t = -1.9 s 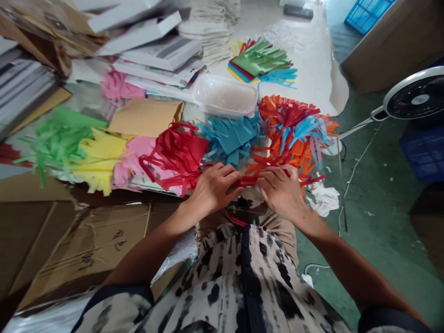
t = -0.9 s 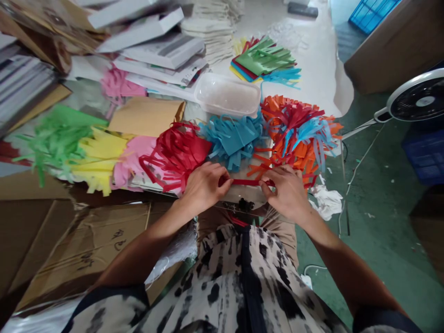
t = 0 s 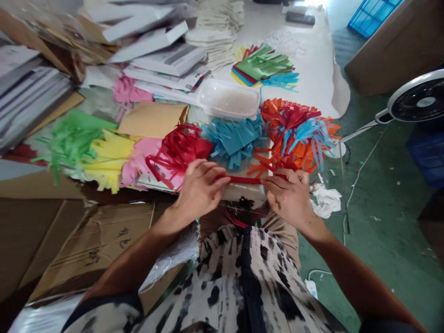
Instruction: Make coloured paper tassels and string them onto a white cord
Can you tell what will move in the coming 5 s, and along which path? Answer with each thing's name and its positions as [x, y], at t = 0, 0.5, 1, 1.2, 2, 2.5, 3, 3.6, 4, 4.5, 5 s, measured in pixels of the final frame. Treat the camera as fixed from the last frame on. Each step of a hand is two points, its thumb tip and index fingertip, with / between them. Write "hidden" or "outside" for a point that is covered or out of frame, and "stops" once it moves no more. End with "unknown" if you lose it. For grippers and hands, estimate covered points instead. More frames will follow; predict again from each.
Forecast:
red fringed paper tassel: [246, 180] [249, 180] [245, 180] [246, 179] [246, 199] [246, 216] [249, 263] [232, 289] [224, 291] [201, 224] [201, 203]
left hand: [223, 184]/[232, 183] [245, 179]/[245, 180] [235, 177]/[230, 179] [232, 176]/[229, 177] [240, 210]/[246, 202] [242, 221]/[247, 217] [255, 272]/[248, 250] [230, 292]/[217, 265] [224, 260]/[211, 240] [211, 197]/[209, 195] [207, 186]/[209, 189]
right hand: [269, 188]/[260, 184] [256, 181]/[255, 182] [259, 176]/[262, 180] [263, 175]/[265, 178] [244, 210]/[246, 202] [252, 217]/[248, 219] [257, 250]/[251, 254] [244, 270]/[235, 265] [268, 249]/[261, 234] [205, 168]/[205, 174] [231, 107]/[231, 108]

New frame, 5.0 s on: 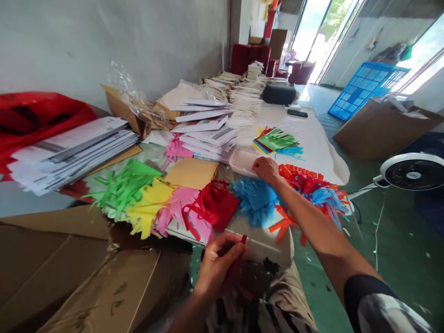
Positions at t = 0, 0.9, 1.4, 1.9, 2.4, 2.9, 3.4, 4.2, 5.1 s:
red fringed paper tassel: [237, 262] [235, 250] [249, 258] [262, 271] [273, 286] [277, 282] [297, 281] [336, 163] [309, 184]
left hand: [245, 243]/[242, 245] [244, 236]/[244, 238] [259, 253]/[263, 256] [275, 269]/[279, 272] [294, 287]/[298, 289] [296, 285]/[296, 288] [300, 282]/[298, 290] [210, 222]/[211, 219] [175, 237]/[182, 232]
right hand: [255, 168]/[254, 168] [255, 226]/[252, 225] [273, 250]/[269, 252] [291, 272]/[288, 276] [303, 292]/[299, 289] [309, 292]/[306, 291] [311, 277]/[314, 285] [329, 191]/[325, 175] [180, 195]/[182, 195]

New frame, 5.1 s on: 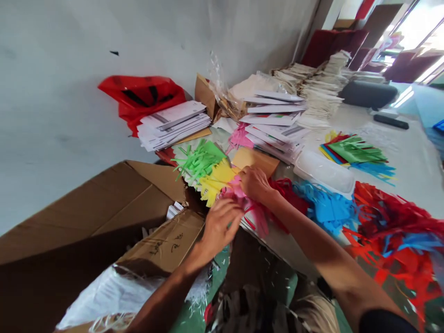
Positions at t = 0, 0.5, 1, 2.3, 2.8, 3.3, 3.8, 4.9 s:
pink fringed paper sheet: [239, 192] [241, 191] [250, 191] [249, 197] [250, 195] [251, 194] [248, 195] [314, 175]
left hand: [241, 215]/[246, 212] [225, 179]/[228, 173] [240, 192]/[244, 190] [244, 196]/[243, 186] [242, 197]/[240, 197] [244, 200]/[244, 199] [245, 205]/[244, 195] [235, 195]/[238, 192]
right hand: [241, 179]/[241, 179] [249, 181]/[251, 187] [317, 183]/[313, 184] [261, 198]/[256, 198] unknown

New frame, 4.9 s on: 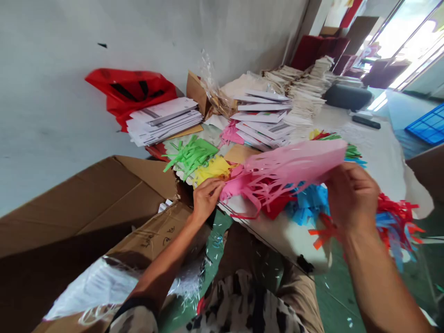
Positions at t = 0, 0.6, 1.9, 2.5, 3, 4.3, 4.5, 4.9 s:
pink fringed paper sheet: [295, 166] [311, 229] [311, 229] [311, 229] [311, 229] [312, 216] [336, 192] [340, 201]
left hand: [224, 186]/[227, 184] [236, 188]/[238, 188] [226, 189]/[231, 185] [229, 190]/[233, 184] [223, 184]/[225, 181] [334, 219]/[338, 214] [341, 186]/[349, 182] [348, 211]/[363, 196]
right hand: [327, 167]/[322, 171] [291, 193]/[292, 186] [243, 186]/[241, 185] [242, 187]/[246, 195] [255, 182]/[251, 184] [405, 239]/[397, 237] outside outside

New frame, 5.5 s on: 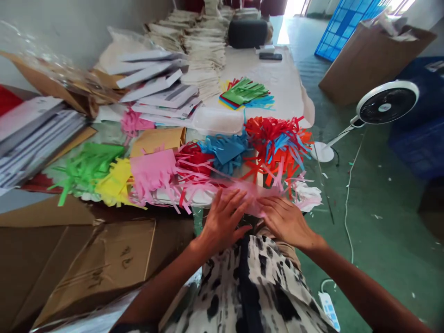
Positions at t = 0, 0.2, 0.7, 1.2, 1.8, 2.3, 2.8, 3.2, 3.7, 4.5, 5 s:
pink fringed paper sheet: [253, 198] [256, 199] [252, 202] [251, 199] [249, 199] [258, 193] [254, 192] [234, 198] [251, 194] [247, 200] [247, 200]
left hand: [249, 226]/[252, 199] [250, 211]/[256, 199] [243, 214]/[250, 212] [237, 194]/[233, 200] [236, 194]/[236, 187] [248, 206]/[257, 200] [246, 209]/[257, 203] [193, 207]/[204, 205] [243, 213]/[249, 201] [236, 207]/[238, 206] [232, 196]/[227, 200]
right hand: [265, 213]/[257, 208] [269, 214]/[261, 210] [268, 213]/[259, 207] [264, 195]/[269, 202] [260, 193]/[269, 198] [273, 204]/[264, 197] [265, 207]/[258, 197] [262, 208]/[254, 199] [261, 207]/[255, 199] [259, 208]/[255, 205] [259, 195]/[266, 201]

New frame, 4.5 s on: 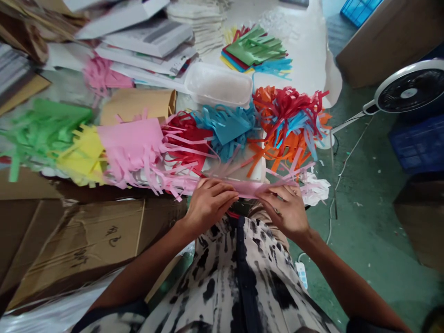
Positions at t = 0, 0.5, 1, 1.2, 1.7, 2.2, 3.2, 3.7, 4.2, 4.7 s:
left hand: [236, 196]/[238, 195] [231, 183]/[225, 188] [238, 194]/[249, 193] [215, 190]/[226, 193] [246, 191]/[251, 189] [234, 186]/[232, 187] [208, 187]/[221, 189] [248, 185]/[246, 186] [240, 180]/[236, 182] [231, 178]/[231, 176]
right hand: [262, 199]/[257, 196] [263, 185]/[269, 191] [265, 196]/[252, 190] [278, 200]/[266, 194] [267, 195]/[263, 188] [268, 186]/[265, 188] [273, 193]/[264, 187] [263, 188]/[260, 187] [262, 181]/[262, 185] [264, 181]/[265, 184]

